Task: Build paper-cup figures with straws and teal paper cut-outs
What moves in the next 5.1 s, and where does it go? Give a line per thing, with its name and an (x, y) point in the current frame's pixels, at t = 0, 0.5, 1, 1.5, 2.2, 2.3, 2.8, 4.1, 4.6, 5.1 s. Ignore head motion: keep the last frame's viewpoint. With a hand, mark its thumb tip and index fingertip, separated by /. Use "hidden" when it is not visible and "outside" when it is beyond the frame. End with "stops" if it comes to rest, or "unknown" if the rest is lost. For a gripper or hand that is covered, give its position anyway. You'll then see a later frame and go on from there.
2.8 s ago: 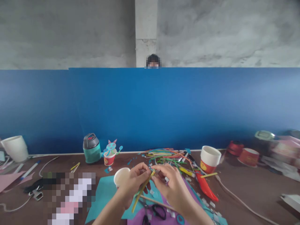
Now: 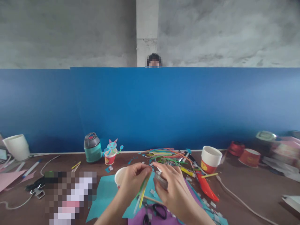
yellow and green straw bundle: (143, 189) (145, 186) (148, 170) (149, 167) (144, 182) (144, 183) (143, 184) (145, 181) (149, 168) (150, 168)
clear tape roll: (160, 180) (161, 178) (162, 176) (159, 175) (161, 174) (161, 173) (161, 174) (161, 176) (160, 177) (160, 181)
right hand: (159, 179)/(152, 164) (158, 178)/(152, 164) (159, 175)/(155, 164) (154, 177)/(153, 165) (157, 173)/(155, 162) (157, 173)/(155, 163) (157, 174)/(154, 163) (158, 176)/(155, 163) (157, 177)/(153, 166) (156, 181)/(153, 165)

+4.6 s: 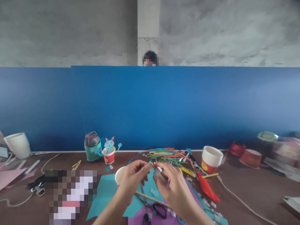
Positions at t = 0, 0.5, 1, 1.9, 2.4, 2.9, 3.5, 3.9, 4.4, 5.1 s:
yellow and green straw bundle: (149, 167) (150, 167) (142, 184) (149, 168) (146, 169) (144, 172) (142, 175) (138, 178) (136, 179) (134, 181)
clear tape roll: (160, 177) (160, 180) (160, 177) (156, 179) (148, 179) (146, 183) (145, 188) (143, 191) (149, 197) (159, 218)
black scissors: (151, 209) (151, 209) (151, 209) (151, 209) (151, 209) (154, 215) (177, 188) (171, 186) (166, 190) (170, 174)
left hand: (152, 163)/(149, 171) (152, 165)/(150, 169) (152, 165)/(149, 175) (151, 168)/(151, 177) (148, 170)/(147, 177) unknown
right hand: (157, 176)/(154, 165) (156, 180)/(154, 164) (156, 176)/(154, 163) (157, 182)/(151, 165) (156, 190)/(152, 182) (159, 214)/(151, 205) (188, 197)/(175, 190) (183, 195)/(169, 189) (177, 198)/(167, 197) (165, 178)/(164, 172)

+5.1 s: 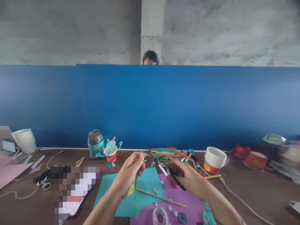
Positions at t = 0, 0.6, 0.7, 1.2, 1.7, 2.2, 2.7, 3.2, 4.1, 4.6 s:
yellow and green straw bundle: (136, 179) (139, 182) (139, 182) (139, 187) (137, 188) (141, 184) (153, 179) (155, 185) (159, 172) (158, 169)
black scissors: (172, 174) (166, 175) (166, 175) (166, 176) (165, 176) (166, 173) (165, 193) stops
left hand: (146, 156)/(146, 160) (153, 163)/(151, 173) (152, 163)/(150, 174) (154, 164)/(152, 173) (155, 163)/(152, 173) (152, 162)/(154, 168) (148, 159)/(147, 156) (158, 170)/(156, 166) (156, 167)/(160, 168) (153, 164)/(153, 161)
right hand: (167, 177)/(166, 172) (164, 184)/(161, 173) (164, 184)/(161, 174) (162, 185)/(157, 173) (163, 185)/(164, 187) (163, 178)/(162, 176) (171, 201)/(165, 192) (155, 173)/(154, 181) (160, 165)/(161, 168) (160, 165)/(159, 168)

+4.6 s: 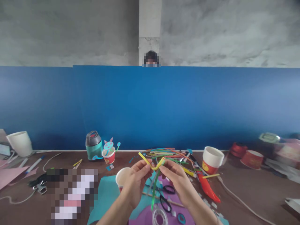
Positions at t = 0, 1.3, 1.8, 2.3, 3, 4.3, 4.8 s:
yellow and green straw bundle: (156, 170) (158, 176) (146, 162) (153, 166) (154, 168) (160, 171) (161, 172)
left hand: (151, 165)/(152, 162) (157, 169)/(159, 176) (146, 157)/(149, 164) (148, 159)/(152, 163) (149, 159)/(151, 167) (153, 165)/(155, 174) (156, 170)/(154, 177)
right hand: (158, 166)/(157, 169) (157, 172)/(153, 165) (161, 176)/(157, 166) (170, 157)/(170, 158) (163, 162)/(158, 162) (158, 166)/(159, 173) (155, 170)/(155, 175)

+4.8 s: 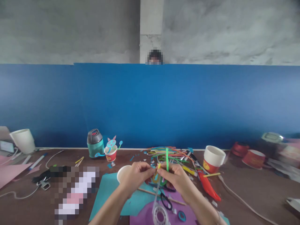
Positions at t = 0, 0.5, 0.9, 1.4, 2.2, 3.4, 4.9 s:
yellow and green straw bundle: (162, 171) (169, 158) (154, 176) (151, 182) (154, 185) (156, 187) (158, 184)
red and white paper cup: (124, 176) (127, 179) (145, 187) (141, 189) (141, 188) (142, 192) (145, 196)
left hand: (157, 169)/(155, 175) (130, 190)/(125, 170) (143, 202)/(146, 174) (144, 201)/(145, 176) (148, 204)/(144, 176) (148, 206)/(145, 182) (153, 210)/(151, 190)
right hand: (156, 168)/(156, 174) (164, 157)/(162, 157) (149, 177)/(142, 176) (145, 185)/(137, 183) (146, 186)/(143, 193) (150, 188)/(148, 200) (151, 187)/(149, 198)

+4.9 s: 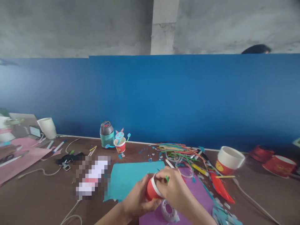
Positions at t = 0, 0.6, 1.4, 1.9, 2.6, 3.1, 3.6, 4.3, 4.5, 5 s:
yellow and green straw bundle: (167, 179) (161, 185) (155, 184) (160, 182) (162, 184) (157, 171) (156, 168) (154, 176) (155, 177) (168, 196)
red and white paper cup: (154, 188) (151, 185) (148, 187) (150, 185) (150, 186) (148, 174) (148, 173) (145, 174) (146, 175) (153, 189)
wooden pencil: hidden (188, 197) (188, 197) (188, 197) (188, 197) (188, 197) (188, 199) (187, 201) (187, 203) (169, 190)
left hand: (162, 202)/(160, 183) (156, 202)/(157, 177) (158, 204)/(157, 180) (159, 198)/(158, 179) (159, 204)/(157, 184) (151, 188)/(150, 165) (147, 189)/(147, 164) (135, 173)/(144, 164) (136, 171)/(146, 165) (148, 187)/(155, 177)
right hand: (160, 181)/(158, 190) (154, 182)/(153, 192) (151, 183)/(150, 193) (155, 183)/(155, 191) (153, 178)/(150, 186) (161, 168)/(158, 163) (167, 188)/(165, 188) (167, 185)/(162, 182) (164, 185)/(162, 185) (162, 186)/(163, 191)

